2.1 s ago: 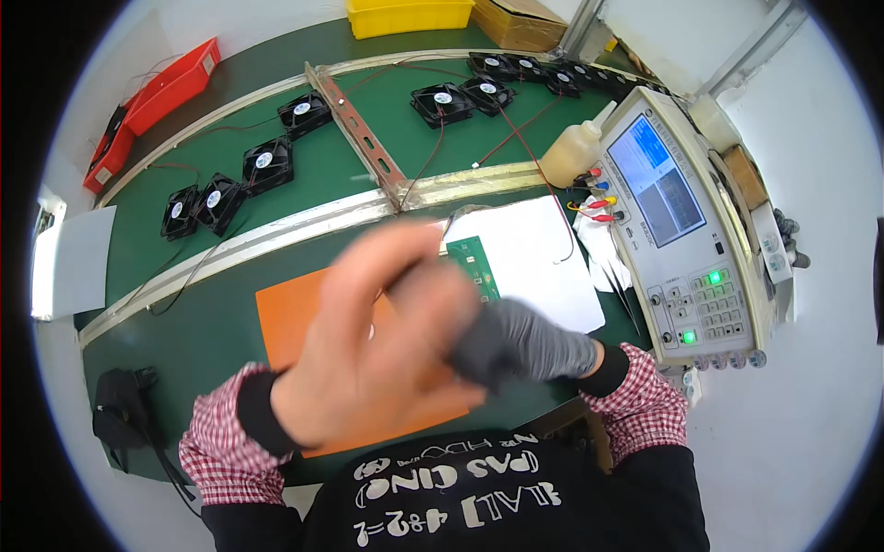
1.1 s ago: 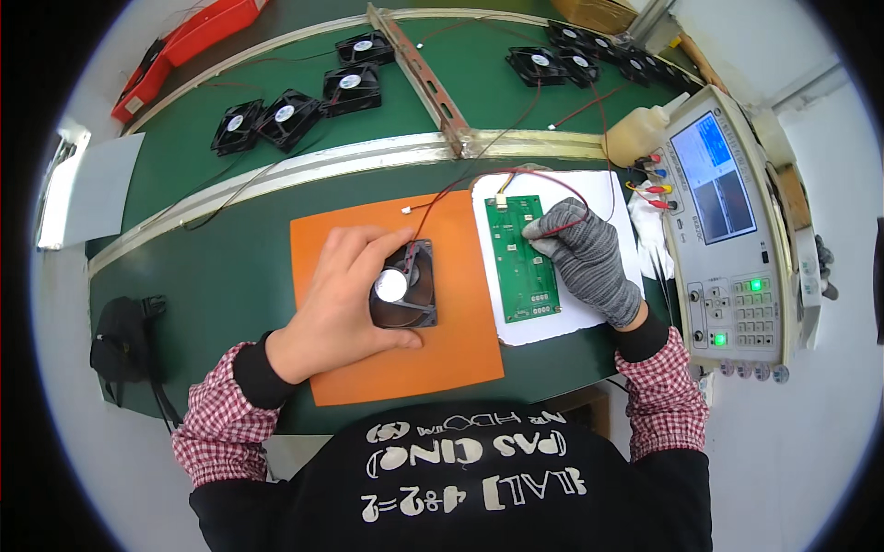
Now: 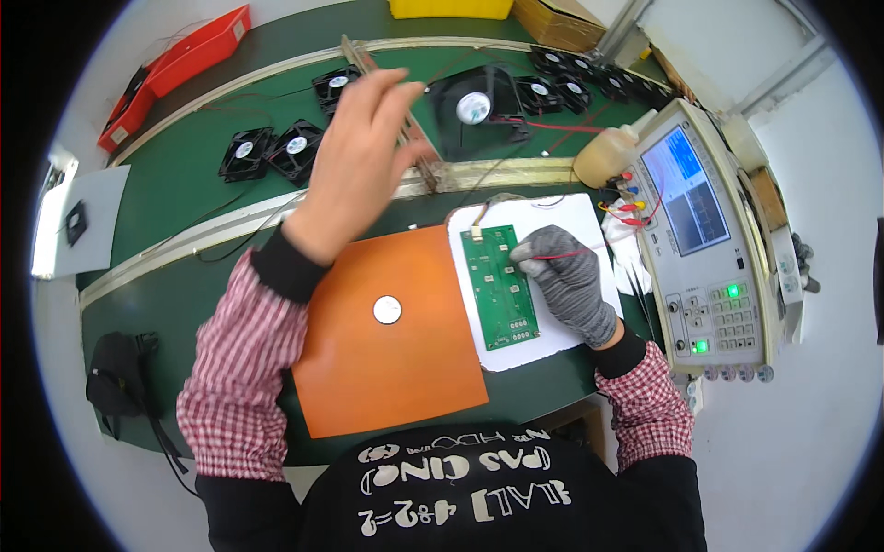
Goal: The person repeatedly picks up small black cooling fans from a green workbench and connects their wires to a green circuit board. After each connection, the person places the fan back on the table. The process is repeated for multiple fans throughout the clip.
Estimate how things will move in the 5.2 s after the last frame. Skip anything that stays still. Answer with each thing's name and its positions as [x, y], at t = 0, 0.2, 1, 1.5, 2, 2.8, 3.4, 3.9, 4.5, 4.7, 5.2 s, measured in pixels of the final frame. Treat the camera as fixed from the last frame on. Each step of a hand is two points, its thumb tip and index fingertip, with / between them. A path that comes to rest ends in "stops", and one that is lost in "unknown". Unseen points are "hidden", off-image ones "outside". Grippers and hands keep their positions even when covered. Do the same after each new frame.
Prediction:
black cooling fan: [478, 110] [566, 74] stops
black cooling fan: [354, 124] [357, 122] [406, 318] [407, 322] [396, 424] [539, 81] stops
black cooling fan: [297, 149] [297, 149] [297, 149] [297, 149] [297, 149] [367, 137] [284, 218] [401, 310] [351, 457] [351, 462] [487, 296]
left hand: [418, 154]/[413, 97] [368, 144]/[361, 135] [387, 317]/[374, 288] [409, 362]/[417, 275] [264, 508]/[362, 382] [389, 167]/[369, 99] [299, 261]/[328, 231] [367, 322]/[363, 245] [361, 505]/[369, 348] [328, 536]/[341, 369] [450, 298]/[459, 193]
right hand: [518, 264]/[518, 253] [520, 264]/[524, 243] [517, 273]/[506, 254] [509, 272]/[495, 259] [504, 276]/[502, 265] [517, 268]/[519, 248] [549, 276]/[534, 264] [509, 272]/[515, 261] [506, 279]/[510, 266] [503, 278]/[509, 267] [508, 275]/[515, 264]

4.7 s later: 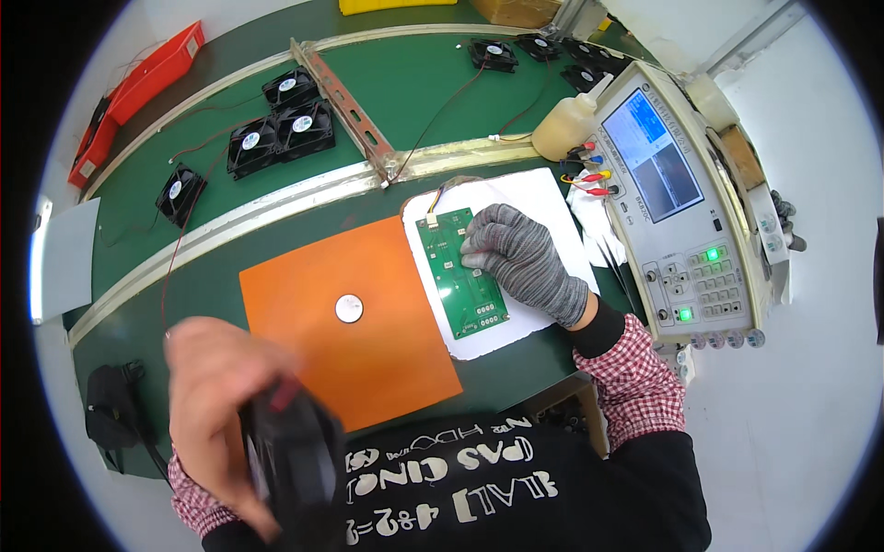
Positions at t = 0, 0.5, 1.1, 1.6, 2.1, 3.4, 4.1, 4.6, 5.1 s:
black cooling fan: [294, 462] [422, 287] [455, 64] stops
black cooling fan: [305, 128] [305, 128] [301, 205] [303, 267] [369, 310] [539, 63] stops
black cooling fan: [253, 146] [253, 146] [253, 146] [253, 146] [253, 146] [326, 135] [271, 233] [372, 307] [392, 329]
left hand: [297, 536]/[292, 372] [404, 291]/[396, 183] [445, 392]/[498, 377] [317, 305]/[283, 213] [389, 365]/[366, 258] [346, 156]/[323, 92] [264, 262]/[297, 219] [376, 357]/[368, 258] [382, 375]/[371, 309]
right hand: [471, 264]/[476, 252] [476, 260]/[482, 248] [467, 311]/[442, 265] [480, 248]/[475, 237] [481, 256]/[470, 245] [496, 229]/[496, 218] [505, 248]/[496, 237] [480, 263]/[471, 252] [482, 264]/[477, 252]

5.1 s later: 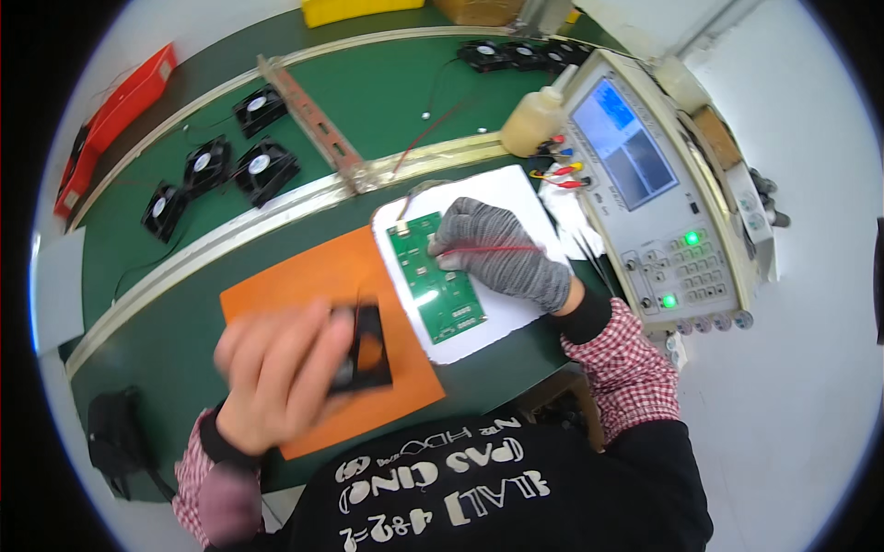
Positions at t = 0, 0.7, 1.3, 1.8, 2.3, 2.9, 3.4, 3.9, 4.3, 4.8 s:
black cooling fan: [352, 348] [329, 414] [435, 41] stops
black cooling fan: [265, 171] [265, 171] [350, 216] [218, 240] [331, 329] [348, 515] [289, 502] [493, 40] stops
black cooling fan: [206, 164] [206, 164] [206, 164] [206, 164] [206, 164] [206, 164] [206, 164] [253, 197] [357, 263] [330, 318]
left hand: [358, 392]/[335, 329] [329, 420]/[303, 347] [354, 253]/[367, 189] [224, 283]/[234, 238] [342, 371]/[318, 270] outside/[349, 419] [182, 451]/[383, 501] [269, 151]/[226, 115] [404, 319]/[405, 239] [309, 281]/[309, 271]
right hand: [448, 268]/[442, 256] [434, 271]/[434, 259] [453, 244]/[460, 191] [467, 246]/[455, 236] [443, 261]/[454, 249] [438, 267]/[447, 256] [441, 265]/[445, 255] [450, 238]/[454, 223] [424, 376]/[398, 342] [443, 255]/[436, 244]

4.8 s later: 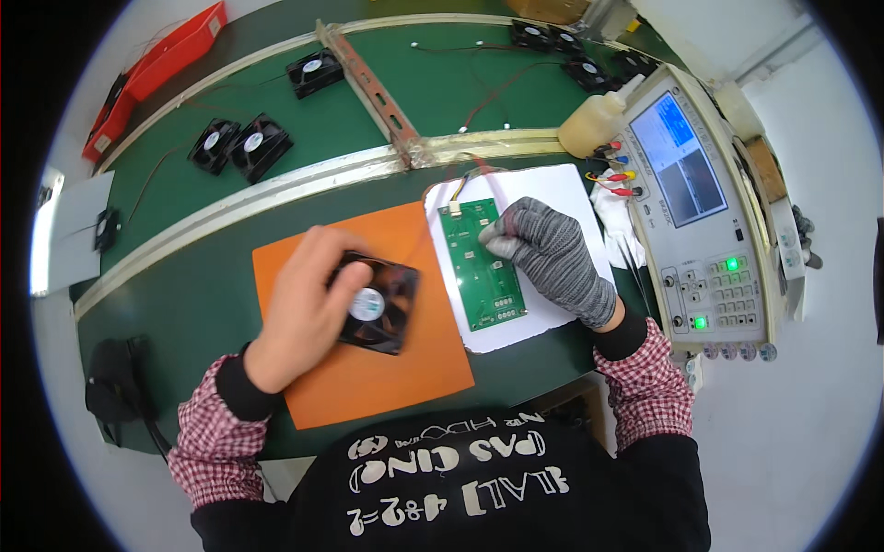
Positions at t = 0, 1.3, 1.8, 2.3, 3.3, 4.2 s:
black cooling fan: [376, 304] [341, 463] [496, 206] [487, 33] stops
black cooling fan: [260, 146] [260, 146] [260, 146] [437, 373] [384, 333] [447, 337]
left hand: [353, 259]/[353, 248] [300, 460]/[343, 386] [453, 234]/[448, 126] [445, 338]/[495, 300] [396, 368]/[394, 274] [438, 341]/[419, 212]
right hand: [497, 249]/[490, 237] [491, 256]/[484, 250] [503, 250]/[498, 241] [489, 300]/[486, 234] [496, 259]/[500, 244] [491, 258]/[495, 245]

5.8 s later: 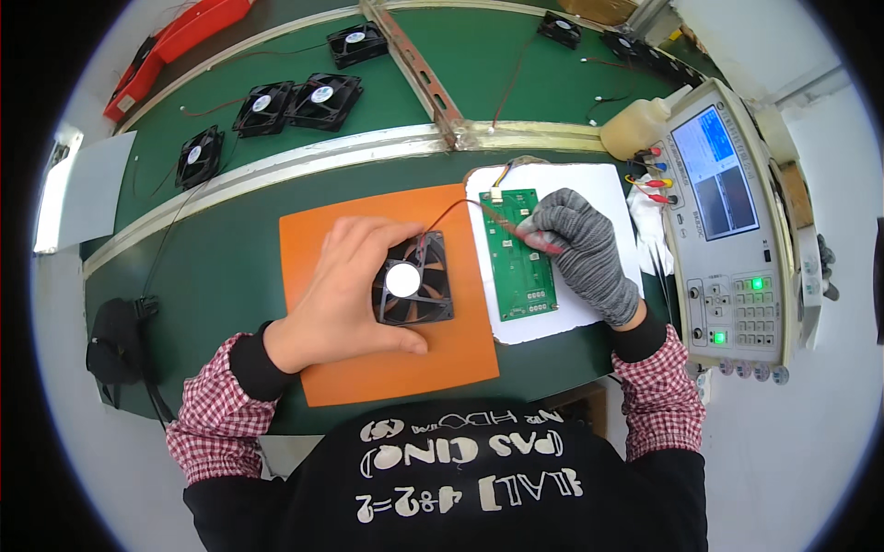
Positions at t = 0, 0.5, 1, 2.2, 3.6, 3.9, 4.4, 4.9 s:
black cooling fan: [413, 277] [386, 467] [323, 401] [627, 39] stops
black cooling fan: [325, 101] [325, 101] [325, 101] [334, 201] [310, 353] [446, 235] [594, 43] [594, 43]
black cooling fan: [199, 156] [199, 156] [199, 156] [199, 156] [199, 156] [199, 156] [479, 119] [245, 143]
round fan label sticker: [195, 155] [195, 155] [195, 155] [195, 155] [195, 155] [195, 155] [212, 149] [227, 144]
left hand: [415, 343]/[415, 227] [377, 526]/[389, 340] [342, 447]/[384, 291] [308, 268]/[312, 262] [228, 308]/[397, 351] [438, 258]/[444, 140] [470, 168]/[460, 71] [219, 118]/[224, 112]
right hand: [534, 241]/[528, 231] [525, 247]/[521, 234] [523, 248]/[525, 236] [542, 230]/[538, 216] [519, 248]/[529, 236] [522, 243]/[529, 234] [524, 264]/[526, 196] [543, 316]/[530, 303]

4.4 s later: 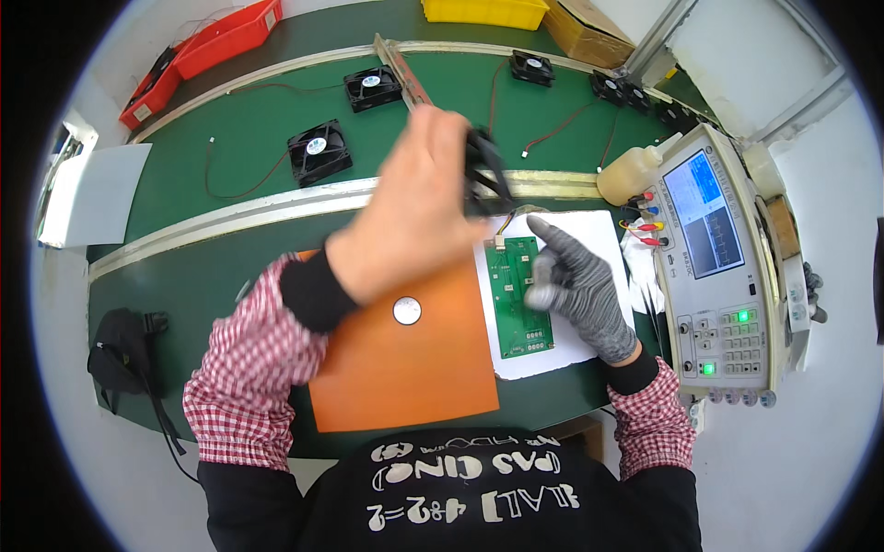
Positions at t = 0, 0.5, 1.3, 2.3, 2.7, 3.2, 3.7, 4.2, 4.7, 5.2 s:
black cooling fan: [481, 172] [263, 180] [424, 316] [433, 368] [434, 366] [431, 366] [430, 371] stops
small metal blade tool: hidden hidden hidden hidden hidden [465, 354] [468, 363] [493, 383] [502, 381] [482, 392]
round fan label sticker: [252, 184] [248, 184] [411, 313] [415, 361] [427, 365] [432, 366] [433, 373] [470, 395] [464, 391] [444, 408]
left hand: [472, 217]/[465, 127] [243, 158]/[246, 151] [419, 369]/[426, 251] [396, 414]/[468, 363] [440, 412]/[441, 315] [439, 412]/[438, 317] [441, 412]/[442, 321] [435, 396]/[441, 345] [426, 366]/[417, 365] [431, 371]/[425, 337]
right hand: [520, 306]/[522, 242] [537, 353]/[525, 341] [529, 282]/[520, 265] [763, 254]/[771, 244] [756, 256]/[761, 232] [470, 369]/[469, 341] [450, 374]/[463, 353] [471, 406]/[500, 373] [463, 406]/[499, 374] [452, 415]/[472, 385]

